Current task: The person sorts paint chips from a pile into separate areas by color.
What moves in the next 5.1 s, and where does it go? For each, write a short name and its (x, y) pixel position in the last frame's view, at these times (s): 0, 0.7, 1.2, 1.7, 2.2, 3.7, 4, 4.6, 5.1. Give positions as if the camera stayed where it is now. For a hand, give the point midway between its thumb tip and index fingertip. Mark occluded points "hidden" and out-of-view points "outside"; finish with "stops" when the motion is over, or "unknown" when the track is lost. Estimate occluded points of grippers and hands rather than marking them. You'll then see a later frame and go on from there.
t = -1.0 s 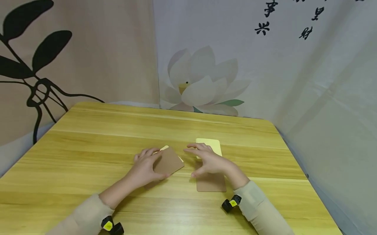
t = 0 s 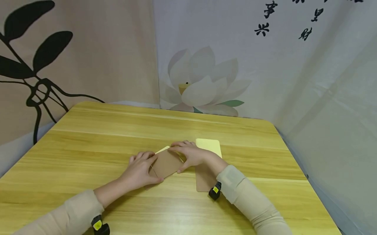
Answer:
brown square paint chip: (166, 163) (166, 163) (170, 163) (181, 164) (194, 168) (211, 179) stops
left hand: (158, 166) (158, 167) (161, 166) (171, 167) (183, 170) (201, 181) (201, 180) (189, 174) (170, 166)
right hand: (168, 160) (169, 161) (173, 161) (183, 163) (196, 168) (213, 178) (213, 178) (205, 174) (192, 168)

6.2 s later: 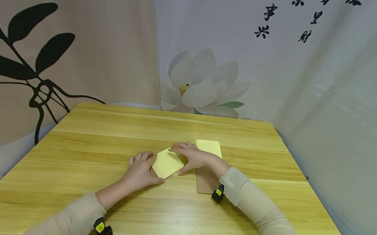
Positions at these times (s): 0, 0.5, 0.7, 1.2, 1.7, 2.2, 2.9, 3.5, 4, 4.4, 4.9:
yellow square paint chip: (167, 163) (167, 164) (167, 164) (170, 162) (183, 155) (198, 151) (210, 149) stops
left hand: (158, 168) (159, 168) (159, 169) (161, 166) (173, 158) (189, 153) (201, 150) (201, 151) (200, 149) (196, 148) (187, 150)
right hand: (170, 161) (170, 162) (169, 162) (172, 160) (186, 154) (200, 151) (211, 150) (211, 151) (212, 150) (211, 149) (205, 152)

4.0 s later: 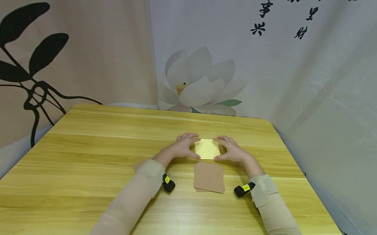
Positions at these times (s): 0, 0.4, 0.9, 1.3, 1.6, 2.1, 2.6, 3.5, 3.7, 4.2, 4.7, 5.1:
brown square paint chip: (138, 167) (138, 167) (138, 167) (138, 167) (138, 167) (138, 167) (145, 175) (145, 175) (146, 175) (147, 175) (149, 175) (158, 172)
left hand: (197, 148) (194, 148) (184, 150) (170, 155) (162, 159) (150, 166) (139, 174) (140, 175) (140, 175) (141, 175) (144, 174) (153, 171)
right hand: (210, 148) (209, 148) (202, 151) (190, 156) (180, 160) (165, 164) (158, 166) (154, 168) (154, 168) (154, 169) (156, 168) (165, 166)

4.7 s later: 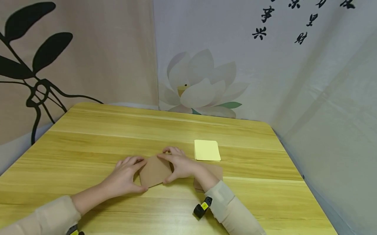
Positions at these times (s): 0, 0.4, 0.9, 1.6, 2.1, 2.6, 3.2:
brown square paint chip: (155, 171) (164, 168) (180, 166) (201, 170) (211, 174) (210, 176) (210, 177)
left hand: (145, 173) (153, 170) (170, 167) (191, 170) (201, 175) (200, 177) (199, 177)
right hand: (157, 168) (166, 166) (181, 166) (202, 170) (212, 173) stops

